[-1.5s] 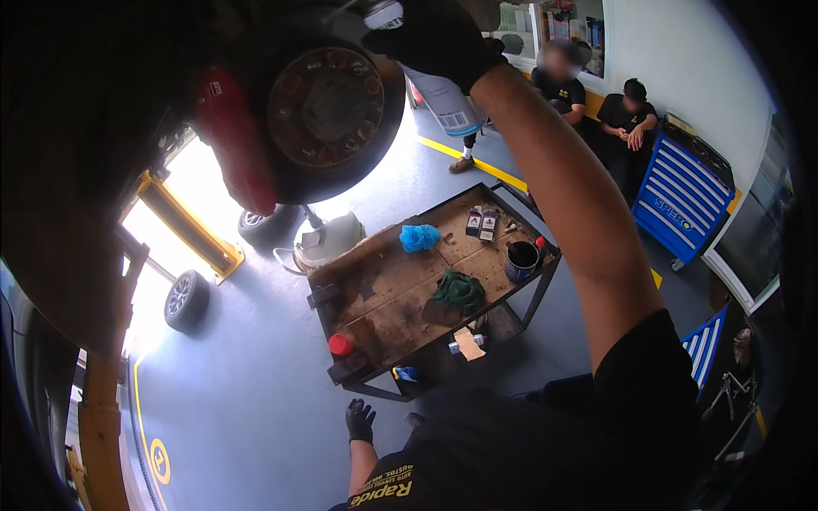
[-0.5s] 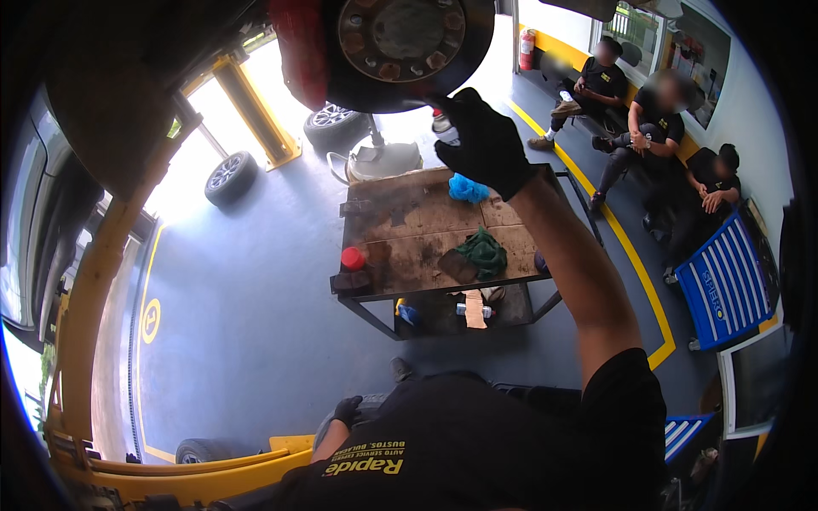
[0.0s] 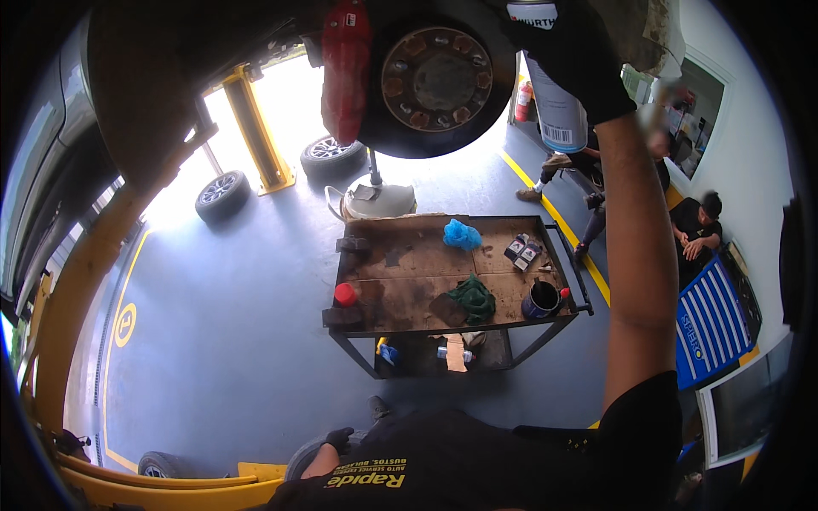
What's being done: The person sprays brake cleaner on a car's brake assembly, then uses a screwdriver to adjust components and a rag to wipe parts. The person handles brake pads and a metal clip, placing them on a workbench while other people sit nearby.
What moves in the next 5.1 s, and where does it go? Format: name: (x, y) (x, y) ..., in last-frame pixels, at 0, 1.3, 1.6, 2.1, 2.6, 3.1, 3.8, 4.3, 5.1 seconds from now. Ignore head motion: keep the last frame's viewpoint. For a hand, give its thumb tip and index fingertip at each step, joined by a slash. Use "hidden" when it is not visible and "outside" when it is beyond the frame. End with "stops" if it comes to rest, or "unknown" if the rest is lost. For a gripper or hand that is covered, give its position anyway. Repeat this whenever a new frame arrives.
brake cleaner spray can: (552, 79) (365, 82) (340, 97) (315, 61) (300, 76) (288, 67) (368, 178) (462, 104) (523, 125)
left hand: (350, 441)/(351, 430) (342, 343)/(342, 344) (342, 341)/(342, 343) (327, 332)/(329, 335) (339, 322)/(340, 324) (328, 331)/(329, 334) (335, 355)/(335, 357) (339, 382)/(340, 385) (336, 426)/(336, 415)
right hand: (511, 29)/outside (325, 58)/(283, 19) (299, 95)/(274, 51) (296, 54)/(260, 6) (305, 48)/(258, 8) (280, 51)/(241, 9) (375, 177)/(322, 118) (397, 38)/outside (469, 29)/outside

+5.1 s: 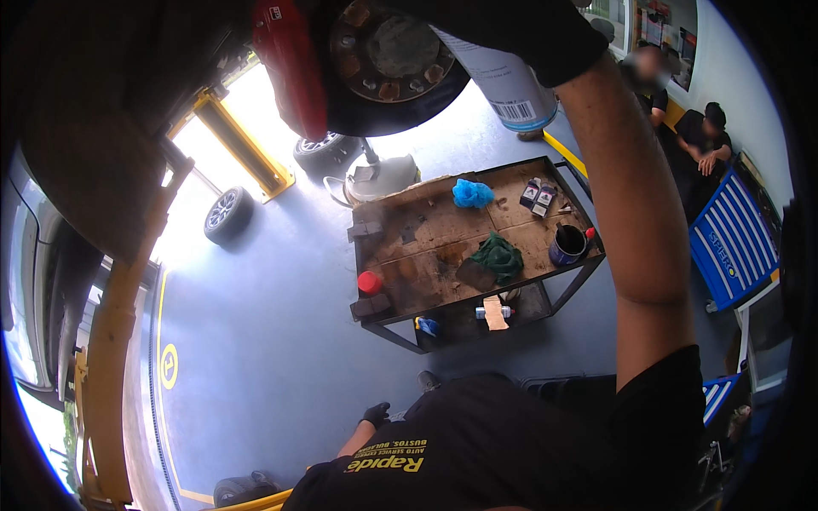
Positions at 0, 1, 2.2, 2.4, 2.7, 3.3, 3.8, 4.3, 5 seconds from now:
brake cleaner spray can: (492, 70) (503, 176) (555, 267) (540, 225) (534, 224) (523, 220) stops
brake pad: (371, 307) (371, 307) (371, 307) (371, 307) (371, 307) (371, 307) (371, 307) (371, 303) (351, 276)
left hand: (391, 414)/(389, 403) (386, 410)/(388, 401) (434, 345)/(427, 329) (440, 359)/(436, 350) (421, 379)/(412, 367) (412, 292)/(435, 283) (354, 317)/(352, 317) (359, 310)/(364, 314) (353, 285)/(351, 268)
right hand: outside (472, 137)/(485, 88) (544, 252)/(583, 222) (527, 214)/(561, 183) (527, 214)/(550, 186) (428, 310)/(422, 289) (450, 310)/(450, 309) (422, 319)/(422, 319) (388, 276)/(377, 277)

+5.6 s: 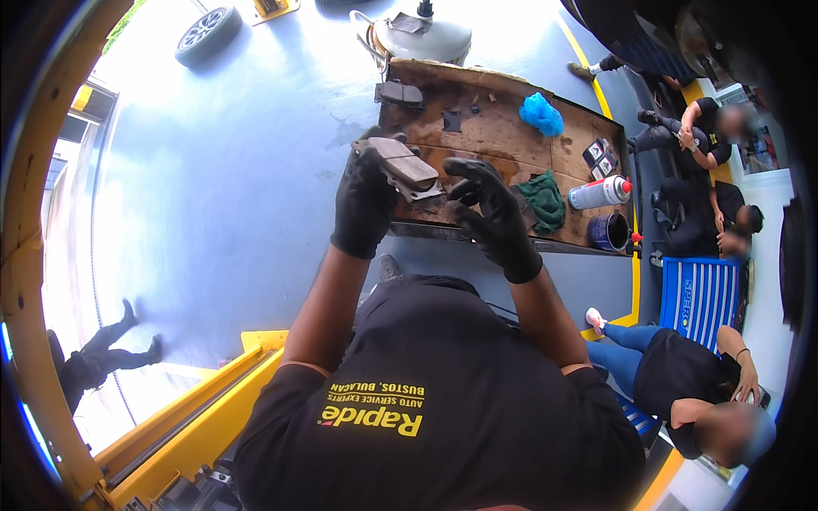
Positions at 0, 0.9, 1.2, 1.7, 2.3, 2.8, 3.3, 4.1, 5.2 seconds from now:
brake pad: (401, 167) (436, 119) (401, 121) (369, 36) hidden hidden hidden hidden hidden
left hand: (367, 151)/(383, 131) (379, 145)/(380, 124) (392, 109)/(381, 109) (358, 53)/(343, 43) unknown
right hand: (450, 202)/(445, 168) (471, 103)/(468, 92) (443, 75)/(432, 68) (481, 69)/(447, 53) (511, 180)/(498, 171) (508, 194)/(500, 186) (489, 195)/(481, 187) (481, 211)/(476, 205) unknown

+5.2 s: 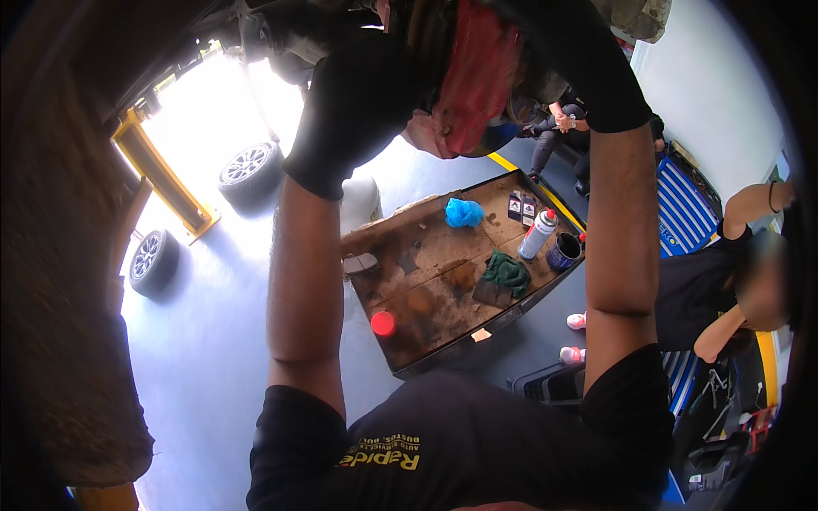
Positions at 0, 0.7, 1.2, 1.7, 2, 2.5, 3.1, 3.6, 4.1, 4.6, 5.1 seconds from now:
brake pad: (359, 263) (359, 263) (359, 263) (366, 259) (388, 276) (399, 253) (440, 214) (436, 241) (428, 209) (457, 251) (416, 245)
left hand: (398, 79)/(425, 70) (319, 197)/(322, 205) (352, 271)/(346, 272) (360, 262)/(352, 260) (371, 269)/(369, 265) (373, 263)/(376, 257) (403, 243)/(399, 217) (411, 250)/(416, 243) (387, 242)/(376, 214) (406, 239)/(407, 210) (393, 243)/(392, 214)
right hand: outside (590, 140)/(588, 107) (521, 397)/(524, 397) (490, 339)/(494, 332) (395, 302)/(399, 253) (380, 282)/(382, 238) (407, 256)/(421, 236) (417, 256)/(420, 222) (398, 263)/(403, 230) (429, 287)/(428, 226) (421, 285)/(423, 211)

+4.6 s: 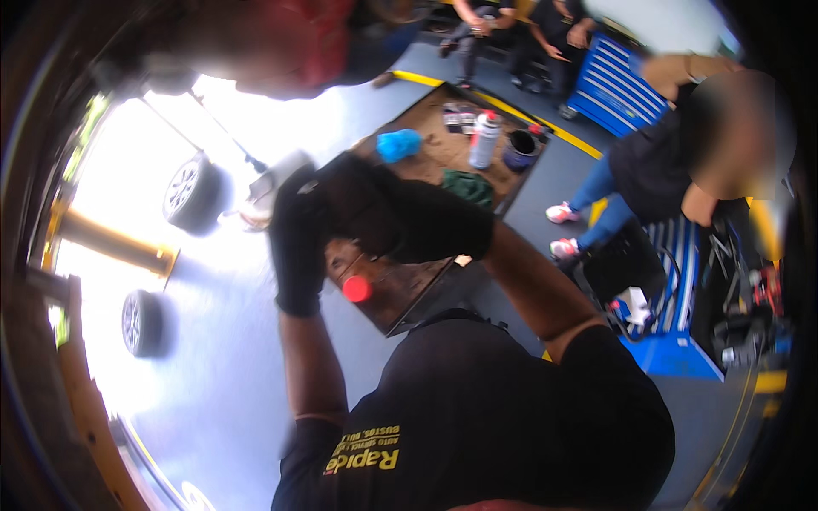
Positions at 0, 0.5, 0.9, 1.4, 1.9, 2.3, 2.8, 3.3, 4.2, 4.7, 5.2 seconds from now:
brake pad: (358, 204) (334, 206) (268, 193) (171, 45) (197, 31) (214, 11) (235, 12) (231, 14) (221, 15) (227, 22) hidden
left hand: (320, 206)/(309, 175) (303, 218)/(288, 189) (241, 215)/(231, 198) (125, 36)/(126, 37) (143, 49)/(155, 19) (166, 29)/(162, 6) outside outside (175, 12)/(183, 0) (185, 13)/outside (196, 116)/(192, 108)
right hand: (364, 247)/(328, 185) (355, 248)/(318, 170) (302, 250)/(259, 132) (353, 218)/(391, 59) (374, 198)/(413, 61) (370, 194)/(400, 63) (324, 176)/(372, 9) (411, 115)/outside unknown

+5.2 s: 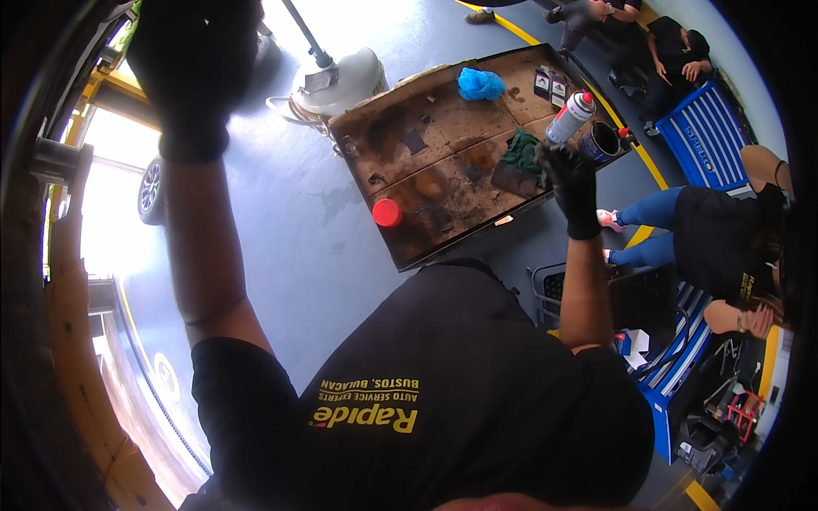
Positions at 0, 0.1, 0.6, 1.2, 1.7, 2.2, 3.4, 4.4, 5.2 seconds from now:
small metal clip: hidden hidden hidden hidden hidden hidden (456, 222) (456, 220) (446, 238)
dark sandpaper piece: (515, 180) (515, 180) (515, 180) (515, 180) (515, 180) (515, 180) (499, 175) (506, 201) (445, 220)
left hand: outside (306, 86)/(305, 73) (361, 167)/(337, 141) (116, 471)/(93, 482) (95, 466)/(105, 474) (125, 449)/(125, 450) (463, 242)/(453, 231) (453, 243)/(450, 245) (449, 241)/(444, 241)
right hand: (539, 153)/(538, 152) (519, 181)/(515, 177) (375, 192)/(344, 175) (308, 266)/(287, 250) (93, 398)/(80, 399) (125, 389)/(122, 369) (497, 189)/(495, 171) (508, 190)/(498, 191) (449, 229)/(441, 218)

